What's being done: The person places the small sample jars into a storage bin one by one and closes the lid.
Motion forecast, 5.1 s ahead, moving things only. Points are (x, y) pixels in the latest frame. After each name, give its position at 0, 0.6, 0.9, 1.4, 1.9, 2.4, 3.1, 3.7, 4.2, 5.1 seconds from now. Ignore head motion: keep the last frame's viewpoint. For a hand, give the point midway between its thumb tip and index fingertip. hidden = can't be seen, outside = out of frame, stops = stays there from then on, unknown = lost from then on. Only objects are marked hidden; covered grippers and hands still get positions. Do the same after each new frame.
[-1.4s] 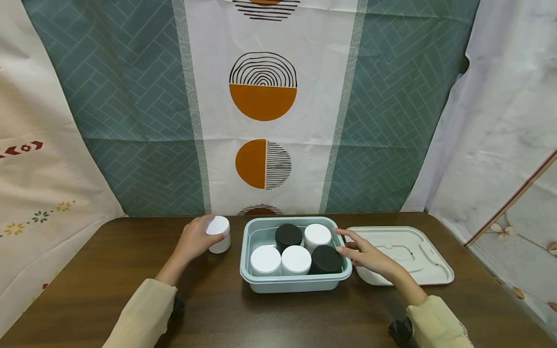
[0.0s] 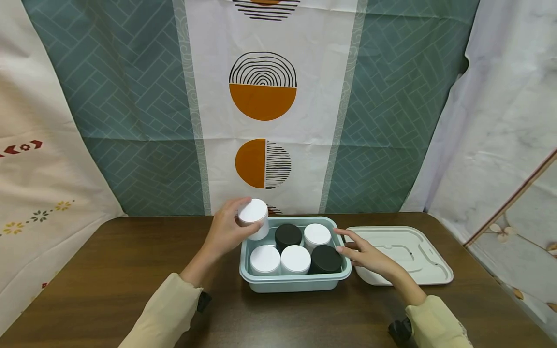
small white jar: (254, 217) (265, 231) (269, 234) (267, 233) (267, 235) (269, 236) (264, 236) stops
left hand: (253, 213) (266, 228) (268, 231) (265, 230) (265, 232) (268, 232) (277, 223) (343, 230) (388, 243) (376, 254)
right hand: (334, 240) (333, 239) (333, 239) (334, 240) (333, 239) (334, 240) (348, 232) (388, 230) (414, 231) (438, 247)

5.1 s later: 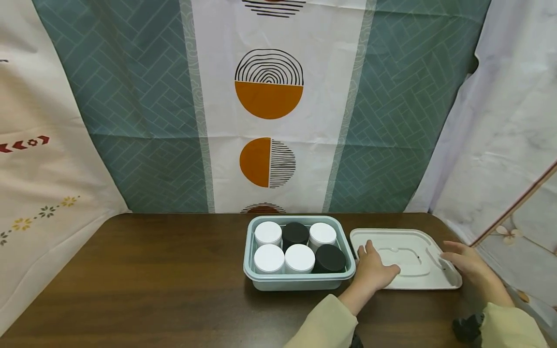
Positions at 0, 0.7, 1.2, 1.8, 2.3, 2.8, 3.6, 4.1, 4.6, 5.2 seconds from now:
white plastic bin lid: (405, 258) (424, 252) (417, 236) (377, 224) (331, 219) (309, 219) (301, 198) (300, 216) (297, 226) (292, 237)
left hand: (381, 255) (387, 251) (370, 234) (323, 219) (276, 216) (252, 214) (233, 202) (236, 211) (242, 223) (241, 236)

